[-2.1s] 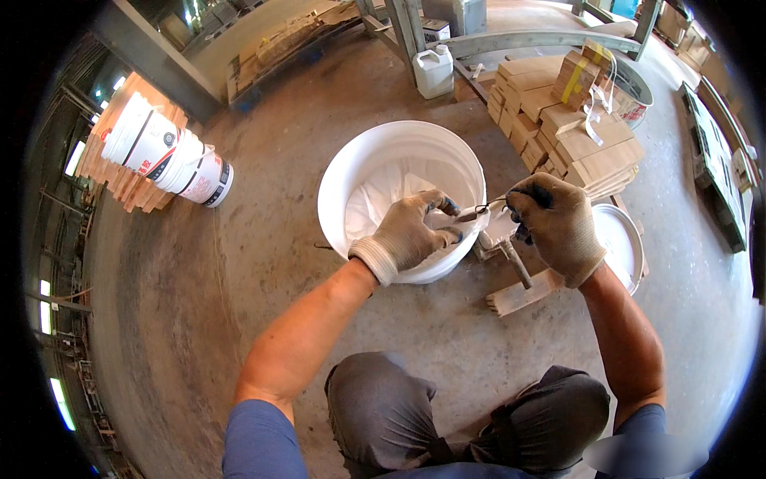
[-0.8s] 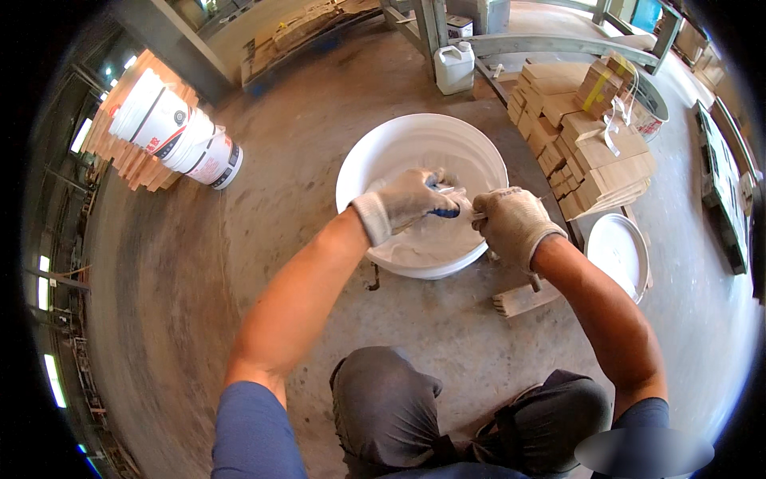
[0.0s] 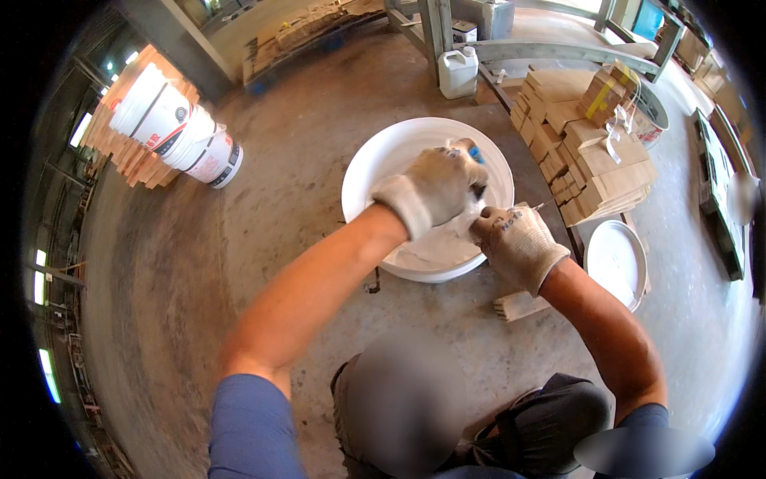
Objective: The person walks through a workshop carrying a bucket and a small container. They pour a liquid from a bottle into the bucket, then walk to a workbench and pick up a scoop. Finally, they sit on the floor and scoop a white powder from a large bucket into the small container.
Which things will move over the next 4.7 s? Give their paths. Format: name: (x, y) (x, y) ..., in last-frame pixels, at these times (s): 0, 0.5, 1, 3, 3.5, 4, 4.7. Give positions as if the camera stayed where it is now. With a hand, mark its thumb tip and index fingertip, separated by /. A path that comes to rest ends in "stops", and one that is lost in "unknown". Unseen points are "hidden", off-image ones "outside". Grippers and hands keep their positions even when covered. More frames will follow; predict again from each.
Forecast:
translucent plastic liner bag: (440, 237) (436, 234) (430, 211) (439, 211) (444, 226) (439, 225) (423, 212)
slim metal cutting tool: (503, 218) (486, 211) (496, 202) (503, 233) (510, 229) (500, 220) (509, 211)
left hand: (467, 190)/(479, 179) (454, 222)/(477, 195) (466, 223)/(472, 212) (454, 245)/(467, 228) (445, 235)/(451, 215) (450, 227)/(451, 209) (478, 238)/(475, 222)
right hand: (486, 237)/(483, 234) (482, 216)/(481, 206) (491, 211)/(492, 193) (518, 232)/(515, 226) (532, 238)/(530, 232) (466, 240)/(477, 219) (490, 220)/(499, 229)

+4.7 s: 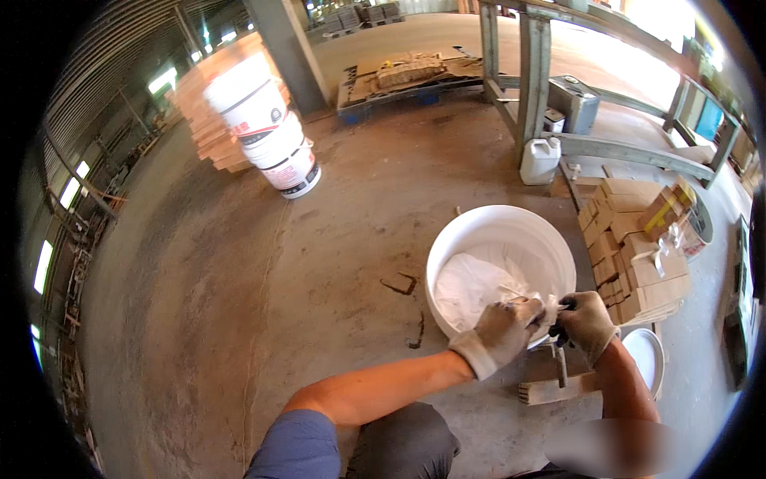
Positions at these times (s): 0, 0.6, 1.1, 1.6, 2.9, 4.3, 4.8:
translucent plastic liner bag: (493, 290) (490, 284) (492, 283) (518, 309) (514, 301) (512, 310) (517, 302)
slim metal cutting tool: (565, 307) (565, 304) (563, 297) (561, 290) (569, 249) (538, 286) (561, 295)
left hand: (535, 324)/(536, 310) (547, 319)/(540, 309) (532, 322)/(545, 289) (524, 298)/(536, 284) (552, 269)/(561, 265) (529, 296)/(532, 280) (517, 306)/(542, 269)
right hand: (548, 310)/(552, 320) (551, 309)/(562, 320) (551, 320)/(563, 321) (560, 296)/(563, 292) (565, 256)/(568, 262) (545, 312)/(549, 289) (555, 304)/(556, 301)

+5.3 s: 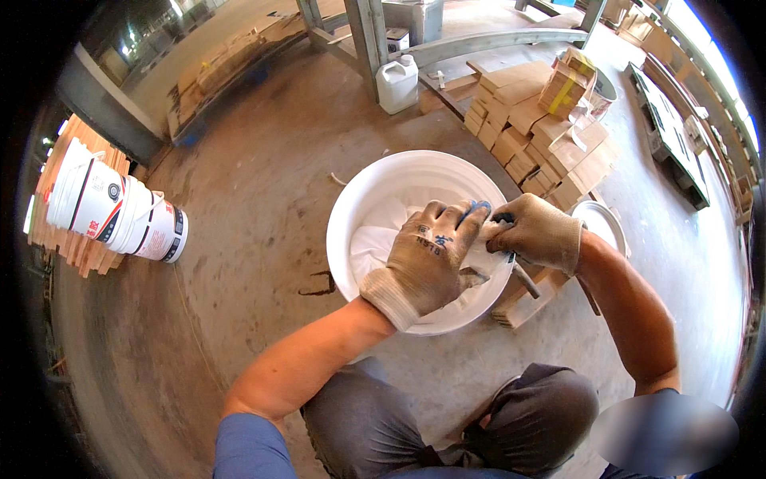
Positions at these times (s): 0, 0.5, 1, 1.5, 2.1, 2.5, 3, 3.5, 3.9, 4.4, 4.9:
translucent plastic liner bag: (461, 263) (443, 244) (457, 261) (452, 256) (442, 241) (443, 264) (449, 289) (447, 271) (451, 268) (457, 268) (450, 270)
slim metal cutting tool: (505, 223) (519, 240) (527, 228) (504, 236) (501, 231) (514, 222) (518, 258) (497, 280) (505, 286) (496, 264) (487, 270)
left hand: (474, 263)/(483, 211) (426, 209)/(433, 202) (451, 266)/(503, 219) (480, 274)/(470, 246) (472, 310)/(484, 290) (476, 257)/(485, 239) (484, 272)/(496, 250) (466, 277)/(477, 253) (472, 276)/(477, 260) (455, 262)/(466, 245) (440, 257)/(456, 221)
right hand: (490, 244)/(497, 246) (503, 225)/(504, 234) (521, 244)/(516, 222) (526, 232)/(522, 219) (523, 222)/(520, 214) (514, 234)/(512, 220) (515, 263)/(516, 250) (532, 287)/(525, 275) (537, 298)/(528, 285) (533, 268)/(524, 254) (522, 277)/(521, 265)

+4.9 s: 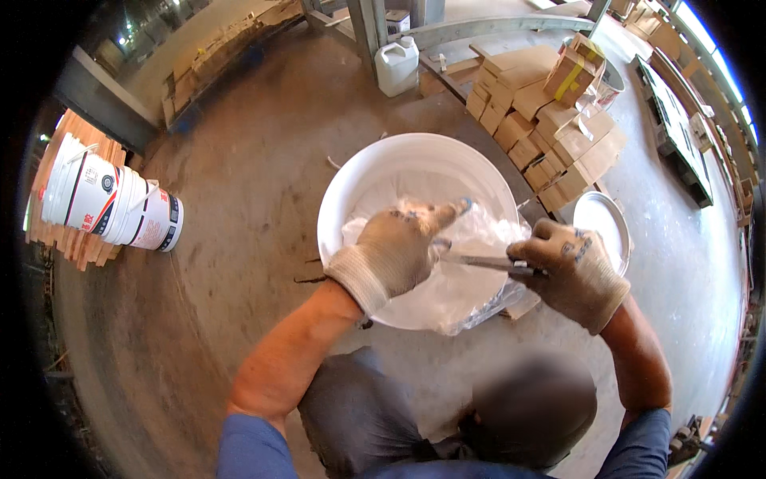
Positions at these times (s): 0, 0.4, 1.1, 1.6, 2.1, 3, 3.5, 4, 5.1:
translucent plastic liner bag: (449, 261) (439, 258) (447, 252) (444, 255) (428, 231) (447, 234) (442, 248) (417, 229) (423, 239)
slim metal cutting tool: (488, 262) (488, 278) (500, 227) (493, 224) (490, 197) (511, 203) (499, 215) (498, 211) (483, 234)
left hand: (439, 247)/(457, 210) (448, 274)/(448, 253) (440, 276)/(415, 190) (399, 251)/(402, 231) (471, 288)/(461, 247) (472, 244)/(467, 239) (448, 234)/(449, 219) (452, 289)/(468, 253) (424, 200)/(431, 200)
right hand: (525, 271)/(524, 259) (511, 296)/(513, 277) (509, 236)/(521, 224) (510, 227)/(518, 219) (492, 192)/(498, 193) (501, 210)/(501, 206) (510, 211)/(513, 212) (508, 201)/(512, 206) (491, 246)/(493, 228)

